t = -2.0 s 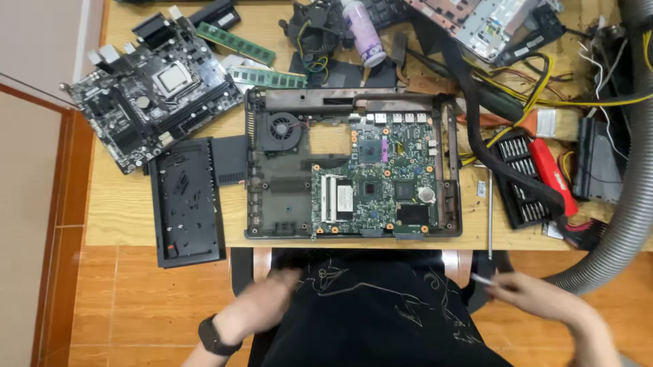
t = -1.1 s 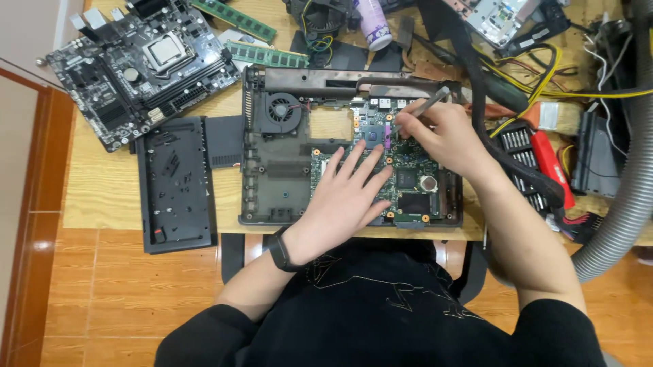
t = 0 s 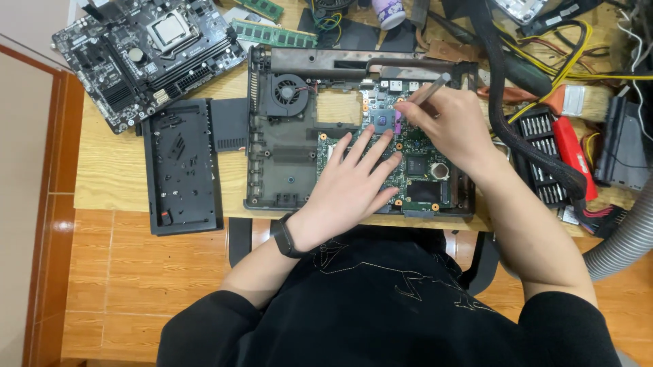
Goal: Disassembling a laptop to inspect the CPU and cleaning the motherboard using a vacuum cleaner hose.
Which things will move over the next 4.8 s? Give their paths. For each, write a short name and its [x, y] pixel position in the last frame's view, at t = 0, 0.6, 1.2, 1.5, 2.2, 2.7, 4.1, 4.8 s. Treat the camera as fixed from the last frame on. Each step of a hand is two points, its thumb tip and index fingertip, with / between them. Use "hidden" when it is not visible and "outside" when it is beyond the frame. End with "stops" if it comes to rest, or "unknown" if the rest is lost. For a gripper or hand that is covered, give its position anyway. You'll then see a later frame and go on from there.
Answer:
silver precision screwdriver: [426, 93] [427, 100] [413, 109] [406, 105] [462, 78] [457, 81] [441, 122] [491, 165]
green laptop CPU with pins: [383, 120] [383, 120] [383, 120] [383, 120] [383, 120] [390, 121] [396, 137] [400, 140]
left hand: [396, 190]/[397, 154] [393, 194]/[397, 155] [389, 190]/[396, 154] [389, 192]/[395, 153] [386, 140]/[386, 107] [385, 138]/[379, 115] [391, 145]/[399, 115] [400, 159]/[403, 121]
right hand: [401, 104]/[406, 102] [401, 117]/[402, 109] [401, 120]/[405, 108] [403, 118]/[402, 108] [441, 98]/[440, 86] [435, 102]/[433, 90] [457, 118]/[445, 108] [503, 161]/[498, 151]

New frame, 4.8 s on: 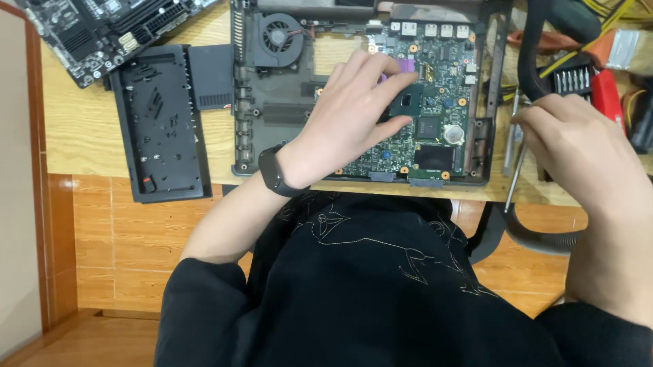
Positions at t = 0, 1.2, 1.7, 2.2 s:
silver precision screwdriver: [511, 135] [485, 186] hidden hidden
green laptop CPU with pins: [406, 101] [408, 141] hidden hidden
right hand: [523, 128]/[519, 115] [273, 23]/[259, 2] unknown

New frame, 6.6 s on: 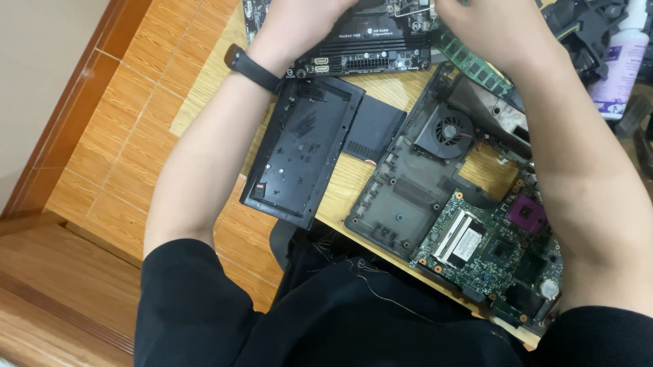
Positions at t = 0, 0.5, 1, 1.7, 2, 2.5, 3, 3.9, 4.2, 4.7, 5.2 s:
green laptop CPU with pins: [531, 269] [531, 269] [531, 269] [531, 269] [531, 269] [531, 269] [531, 238] [523, 239] [538, 241] stops
desktop CPU with silver lid: hidden hidden [491, 19] [635, 209] [605, 216] [506, 209] [512, 224] [502, 219] [505, 221] [516, 229] [518, 230]

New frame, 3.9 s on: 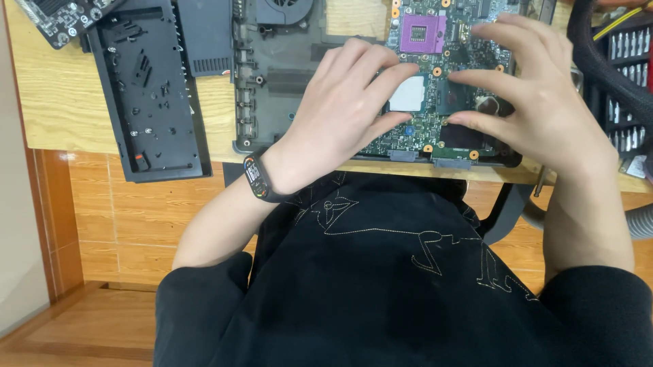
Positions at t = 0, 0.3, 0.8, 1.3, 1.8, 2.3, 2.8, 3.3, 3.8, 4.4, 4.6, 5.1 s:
green laptop CPU with pins: [456, 97] [468, 92] [463, 104] [462, 102] [466, 104] [462, 106] [461, 105] [462, 106] [463, 105] [510, 112] [482, 123] [505, 107]
desktop CPU with silver lid: [407, 94] [409, 94] [418, 101] [421, 100] [424, 100] [421, 107] [422, 107] [423, 108] [423, 107] [428, 105] [429, 110] [427, 98]
left hand: [403, 118]/[411, 66] [404, 118]/[414, 66] [411, 117]/[423, 74] [411, 117]/[426, 74] [414, 115]/[429, 74] [418, 126]/[433, 76] [419, 126]/[435, 77] [420, 127]/[436, 78] [421, 129]/[435, 80] [426, 144]/[431, 81] [422, 143]/[430, 85] [419, 131]/[425, 72]
right hand: [453, 126]/[456, 80] [462, 114]/[475, 71] [455, 119]/[470, 80] [455, 118]/[467, 79] [463, 117]/[473, 81] [454, 125]/[466, 83] [451, 124]/[462, 85] [451, 126]/[465, 85] [452, 126]/[465, 85] [513, 139]/[512, 68] [471, 151]/[496, 85] [477, 137]/[510, 77]

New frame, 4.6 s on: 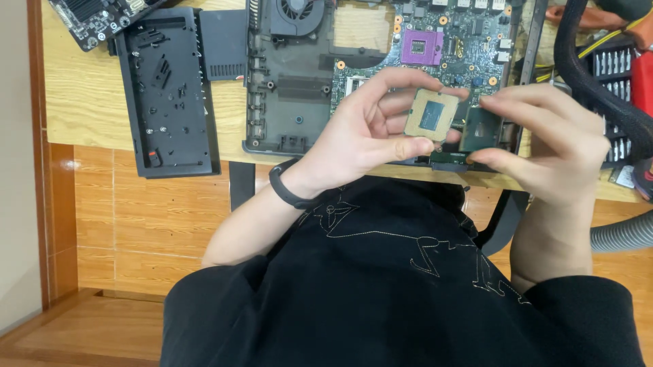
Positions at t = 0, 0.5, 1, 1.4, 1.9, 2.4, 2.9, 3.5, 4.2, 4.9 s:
green laptop CPU with pins: [482, 129] [503, 115] [494, 110] [489, 109] [482, 111] stops
left hand: [425, 147]/[432, 92] [422, 135]/[428, 80] [424, 130]/[429, 77] [429, 132]/[434, 72] [429, 133]/[430, 75] [430, 140]/[430, 84] [430, 139]/[431, 82] [429, 141]/[431, 79] [431, 140]/[431, 80] [428, 144]/[419, 95]
right hand: [471, 156]/[494, 94] [476, 143]/[508, 87] [475, 133]/[501, 79] [472, 140]/[496, 77] [469, 136]/[490, 80] [467, 143]/[490, 84] [467, 142]/[490, 86] [464, 141]/[490, 89] [465, 143]/[492, 90] [471, 144]/[493, 85]

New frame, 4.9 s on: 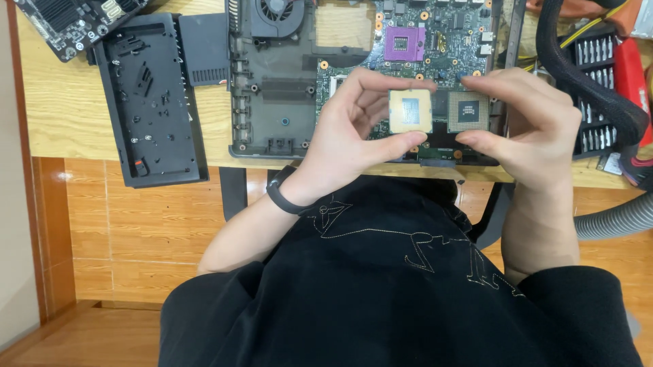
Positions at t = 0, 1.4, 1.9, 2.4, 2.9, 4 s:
green laptop CPU with pins: [468, 111] [519, 93] [512, 94] [523, 84] [517, 75] [464, 70]
desktop CPU with silver lid: [410, 111] [405, 104] [407, 104] [404, 104] [386, 92] [391, 100]
left hand: [414, 141]/[403, 93] [419, 137]/[412, 83] [417, 137]/[412, 83] [412, 135]/[407, 84] [391, 121]/[383, 74] [394, 129]/[392, 87]
right hand: [457, 139]/[476, 80] [520, 118]/[516, 77] [505, 116]/[535, 70] [541, 73]/[530, 84] [533, 66]/[525, 76] [484, 60]/[489, 32]

